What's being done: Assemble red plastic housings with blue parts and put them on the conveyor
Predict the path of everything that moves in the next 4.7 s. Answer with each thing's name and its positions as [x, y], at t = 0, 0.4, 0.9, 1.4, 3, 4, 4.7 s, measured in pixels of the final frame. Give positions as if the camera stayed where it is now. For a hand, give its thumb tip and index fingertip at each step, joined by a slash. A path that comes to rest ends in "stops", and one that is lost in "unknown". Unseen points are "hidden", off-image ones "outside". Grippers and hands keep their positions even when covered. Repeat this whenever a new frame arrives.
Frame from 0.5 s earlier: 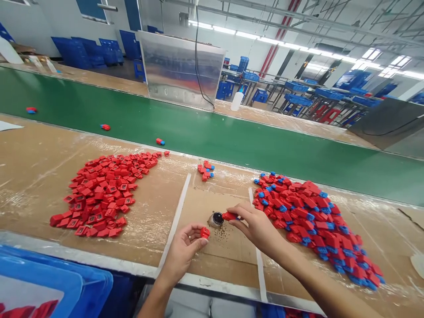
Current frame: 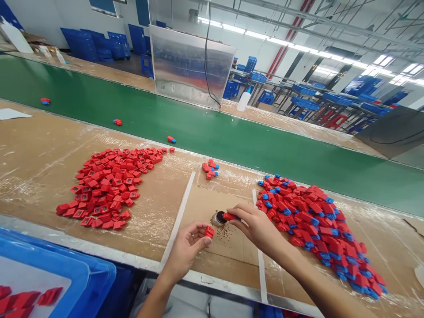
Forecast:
red plastic housing: [209, 232] [209, 234] [208, 236] [205, 235] hidden [162, 134] [162, 134]
red part with blue tip: [229, 216] [225, 217] [218, 232] [213, 236] hidden [158, 133] [158, 133]
red plastic housing: hidden hidden hidden hidden hidden [191, 217] [198, 223]
red part with blue tip: hidden hidden hidden hidden hidden [237, 203] [231, 217]
left hand: [212, 237]/[212, 228] [213, 242]/[213, 234] [215, 244]/[216, 234] [213, 245]/[217, 243] unknown
right hand: [230, 218]/[226, 215] [229, 221]/[224, 214] [223, 236]/[218, 229] [220, 242]/[215, 244] [234, 158]/[234, 156] [239, 206]/[232, 201] [233, 220]/[228, 215]

